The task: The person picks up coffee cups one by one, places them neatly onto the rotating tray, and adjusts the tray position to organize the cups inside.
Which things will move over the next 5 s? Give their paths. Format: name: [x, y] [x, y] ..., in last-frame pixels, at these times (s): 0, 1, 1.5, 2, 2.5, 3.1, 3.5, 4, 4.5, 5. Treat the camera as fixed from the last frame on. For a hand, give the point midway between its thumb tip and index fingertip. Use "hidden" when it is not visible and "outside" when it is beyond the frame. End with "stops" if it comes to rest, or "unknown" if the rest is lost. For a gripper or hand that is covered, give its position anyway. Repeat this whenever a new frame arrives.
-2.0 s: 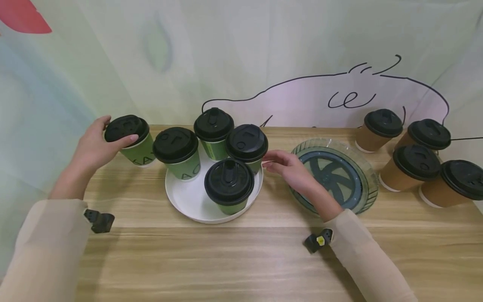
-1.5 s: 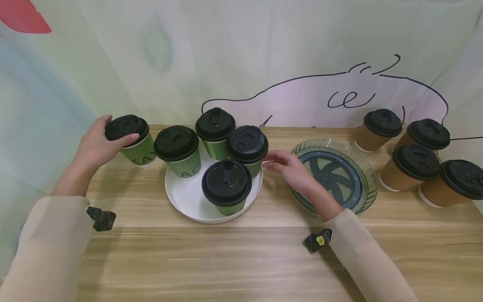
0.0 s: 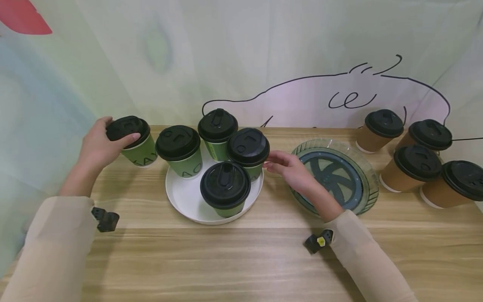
green paper coffee cup with black lid: [134, 141] hidden hidden [128, 147] [127, 149] [128, 154] [127, 157] [129, 164] [132, 169] [137, 173]

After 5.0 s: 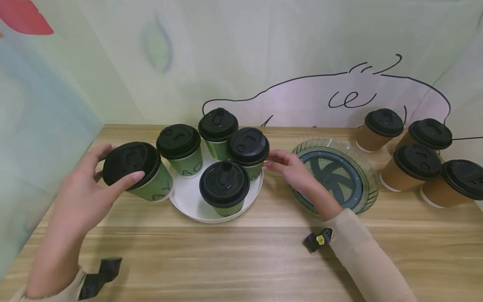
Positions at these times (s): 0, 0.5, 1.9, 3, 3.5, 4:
green paper coffee cup with black lid: [138, 171] [146, 174] [168, 179] [175, 182] stops
left hand: [119, 156] [127, 159] [156, 167] [164, 170] stops

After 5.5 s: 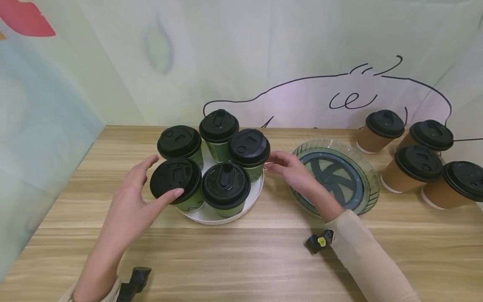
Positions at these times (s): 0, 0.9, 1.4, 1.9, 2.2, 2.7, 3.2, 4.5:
left hand: [163, 170] [159, 166] [171, 159] [185, 155] [193, 153] [211, 149] [231, 152] [278, 161]
right hand: [255, 161] [256, 158] [260, 153] [270, 144] [277, 139] [290, 133] [300, 131] [311, 130]

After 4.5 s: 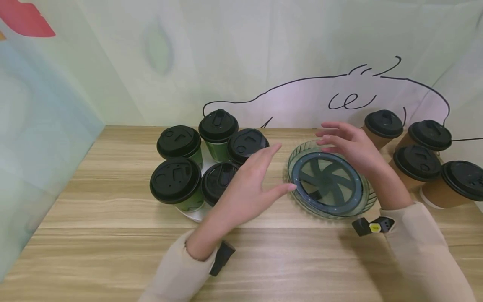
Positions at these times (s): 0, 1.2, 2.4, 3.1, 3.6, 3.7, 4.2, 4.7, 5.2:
left hand: [278, 162] [291, 177] [287, 173] stops
right hand: [311, 130] [315, 132] [322, 137] [331, 140] [340, 142] [343, 143] [352, 143] [362, 142] [375, 141]

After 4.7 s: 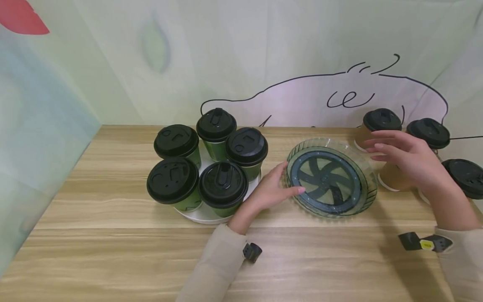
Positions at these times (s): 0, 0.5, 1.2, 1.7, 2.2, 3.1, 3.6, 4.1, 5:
right hand: [361, 141] [374, 139] [390, 139] [404, 139] [413, 147] [407, 152] [404, 152] stops

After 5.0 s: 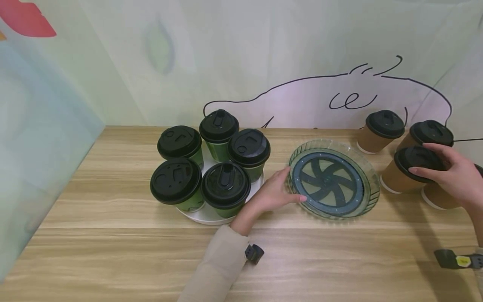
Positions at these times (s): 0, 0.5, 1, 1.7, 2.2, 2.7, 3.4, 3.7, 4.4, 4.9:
brown paper coffee cup with black lid: [411, 169] [411, 169] [411, 170] [413, 168] [418, 168] [421, 163] [419, 159] [415, 157] [407, 157] [397, 157]
right hand: [405, 154] [406, 154] [406, 153] [414, 154] [418, 152] [421, 147] [419, 142] [416, 142] [403, 140] [391, 142]

